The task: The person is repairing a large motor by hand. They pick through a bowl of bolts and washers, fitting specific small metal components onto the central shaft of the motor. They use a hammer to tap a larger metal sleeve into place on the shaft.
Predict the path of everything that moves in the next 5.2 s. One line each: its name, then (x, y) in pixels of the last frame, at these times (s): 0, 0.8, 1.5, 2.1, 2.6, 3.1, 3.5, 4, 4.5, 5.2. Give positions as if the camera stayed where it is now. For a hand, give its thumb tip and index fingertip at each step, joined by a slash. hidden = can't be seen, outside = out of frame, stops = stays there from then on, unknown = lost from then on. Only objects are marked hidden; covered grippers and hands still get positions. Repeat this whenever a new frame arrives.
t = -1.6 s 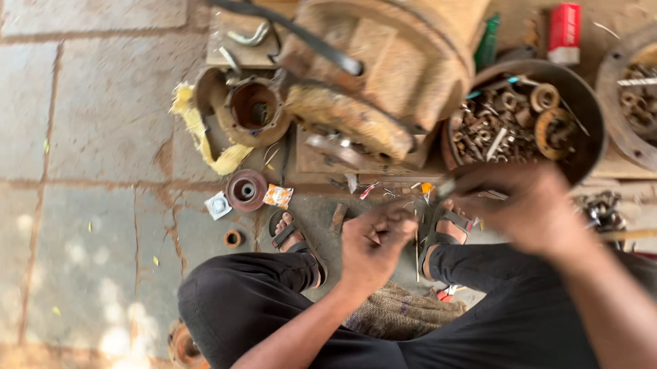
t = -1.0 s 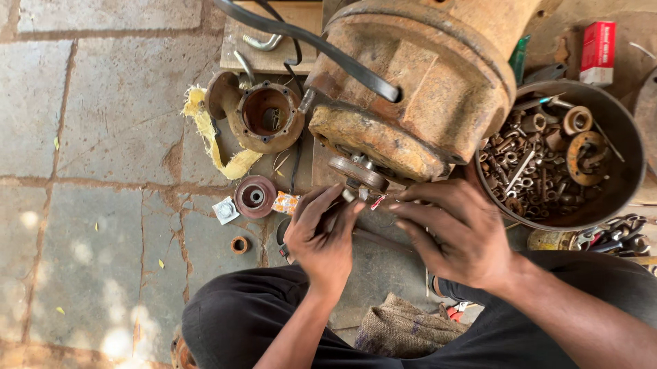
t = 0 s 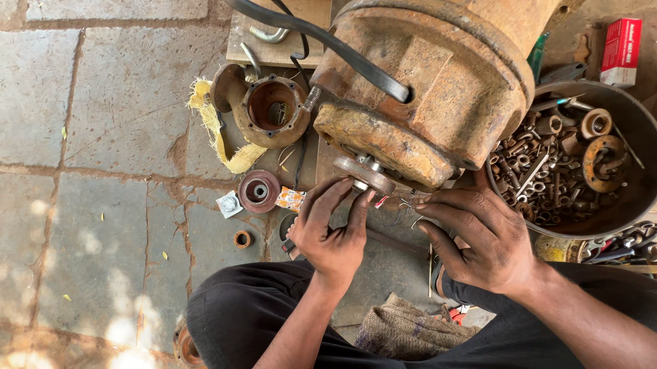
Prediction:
left hand: (364, 193)/(347, 184) (406, 244)/(396, 234) (435, 237)/(428, 240) (432, 236)/(424, 238) (442, 239)/(434, 243) (443, 235)/(435, 238) (449, 231)/(439, 236) (453, 233)/(443, 236) (451, 234)/(441, 240) (459, 239)/(447, 239)
right hand: (425, 228)/(427, 209) (422, 268)/(412, 232) (516, 171)/(573, 164) (567, 179)/(570, 173) (555, 169)/(542, 168) (571, 125)/(578, 112) (561, 136)/(555, 126) (586, 166)/(577, 156) (533, 177)/(526, 169) (588, 104)/(599, 94)

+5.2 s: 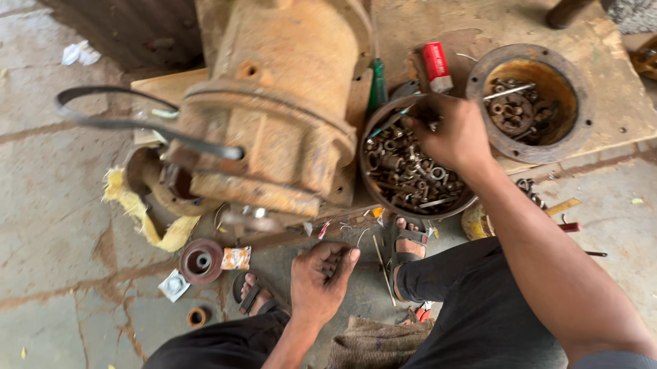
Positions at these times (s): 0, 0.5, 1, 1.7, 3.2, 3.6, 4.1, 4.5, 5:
thin metal ring nut: hidden (309, 255) (259, 235) (256, 232) hidden hidden hidden hidden hidden
left hand: (356, 252)/(351, 255) (313, 273)/(298, 247) (273, 236)/(244, 229) (264, 233)/(242, 230) (402, 202)/(393, 185) (402, 221)/(391, 209) (401, 228)/(393, 216) (395, 233)/(386, 223) (379, 244)/(371, 218)
right hand: (410, 121)/(416, 112) (322, 249)/(319, 245) (321, 245)/(322, 247) (328, 239)/(332, 237) (442, 196)/(428, 181) (611, 78)/(624, 58) (548, 97)/(547, 95) (499, 126)/(509, 113) (425, 206)/(408, 181)

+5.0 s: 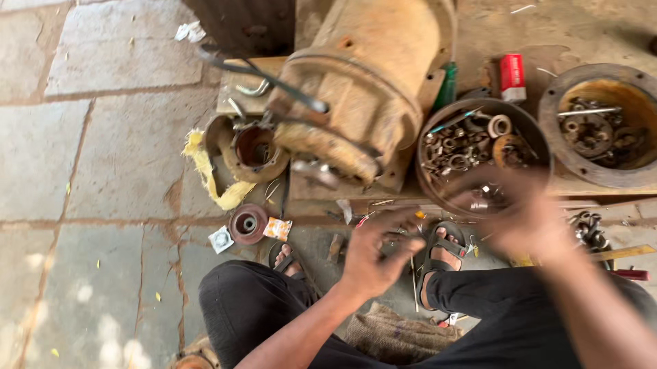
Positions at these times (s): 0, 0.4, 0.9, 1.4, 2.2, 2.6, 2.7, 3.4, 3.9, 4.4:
rusty hex nut: hidden (321, 208) (312, 188) (316, 188) (312, 183) (312, 185) (312, 185) (307, 188) (310, 185) (315, 186)
left hand: (420, 244)/(416, 219) (323, 217)/(317, 204) (319, 196)/(304, 188) (325, 194)/(308, 181) (319, 188)/(305, 185) (318, 187)/(310, 187) (318, 186)/(310, 188) (315, 190)/(301, 186) (317, 189)/(300, 180) (322, 192)/(309, 184)
right hand: (472, 218)/(459, 190) (358, 218)/(353, 195) (385, 156)/(389, 137) (385, 157)/(392, 138) (385, 158)/(391, 138) (388, 160)/(392, 138) stops

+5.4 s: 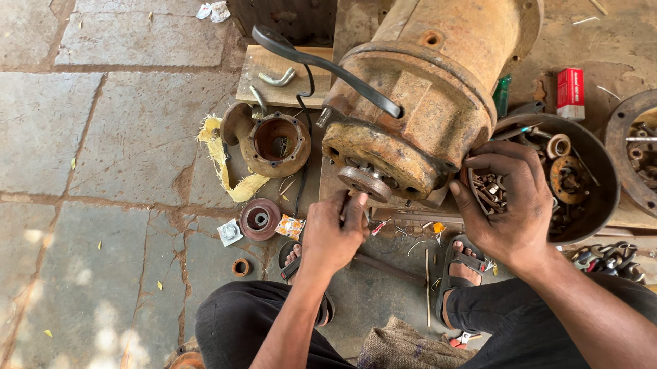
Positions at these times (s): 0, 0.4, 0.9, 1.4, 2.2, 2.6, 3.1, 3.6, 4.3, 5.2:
left hand: (364, 196)/(360, 215) (368, 202)/(350, 200) (369, 200)/(356, 199) (369, 205)/(355, 195) (374, 201)/(354, 194) (367, 202)/(352, 200) (362, 196)/(351, 194) (364, 196)/(356, 200) (361, 209)/(350, 197) (366, 195)/(357, 198)
right hand: (454, 183)/(479, 160) (456, 182)/(479, 159) (438, 210)/(452, 192) (439, 205)/(454, 185) (438, 206)/(451, 188) (439, 211)/(453, 192) (443, 208)/(458, 191) (432, 222)/(442, 203) stops

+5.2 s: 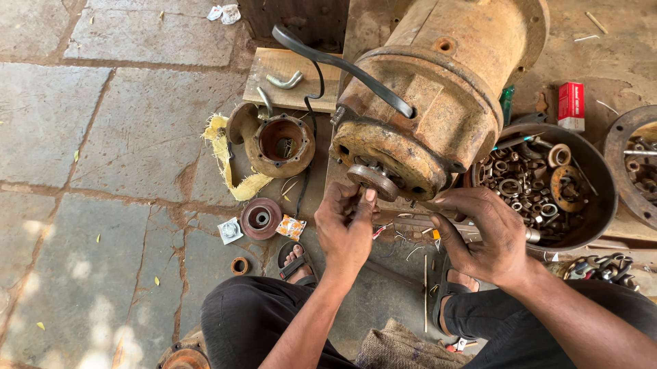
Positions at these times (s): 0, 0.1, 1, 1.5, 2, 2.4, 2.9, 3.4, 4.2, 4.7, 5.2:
rusty hex nut: (364, 191) (365, 190) (353, 212) (359, 223) (364, 243) (351, 208) (357, 198) (356, 201) (357, 198) stops
left hand: (372, 191)/(363, 194) (369, 191)/(362, 196) (342, 214)/(348, 207) (350, 230)/(350, 218) (357, 250)/(353, 237) (358, 217)/(345, 204) (366, 206)/(348, 194) (364, 210)/(347, 198) (366, 206)/(349, 194) (365, 205)/(344, 190) (359, 204)/(360, 200)
right hand: (435, 218)/(446, 200) (436, 219)/(446, 202) (394, 231)/(396, 218) (390, 232)/(388, 219) (396, 243)/(397, 226) (381, 268)/(381, 260) (387, 278)/(385, 267) (388, 279)/(388, 267) (392, 272)/(391, 262) stops

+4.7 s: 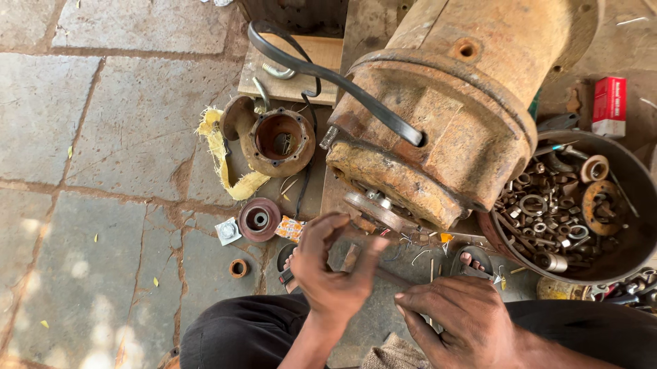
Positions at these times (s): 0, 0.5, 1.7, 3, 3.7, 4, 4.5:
hammer: (383, 274) (383, 274) (383, 274) (372, 281) (376, 274) (378, 293) (382, 297)
left hand: (375, 236)/(349, 218) (367, 234)/(369, 232) (373, 226)/(355, 223) (332, 210)/(343, 210) (332, 206)/(339, 217) (366, 215)/(373, 231) (355, 211)/(369, 232)
right hand: (406, 312)/(406, 300) (408, 314)/(408, 302) (413, 283)/(412, 273) (393, 304)/(405, 303) (399, 304)/(420, 286) (400, 318)/(420, 297) (400, 318)/(415, 300)

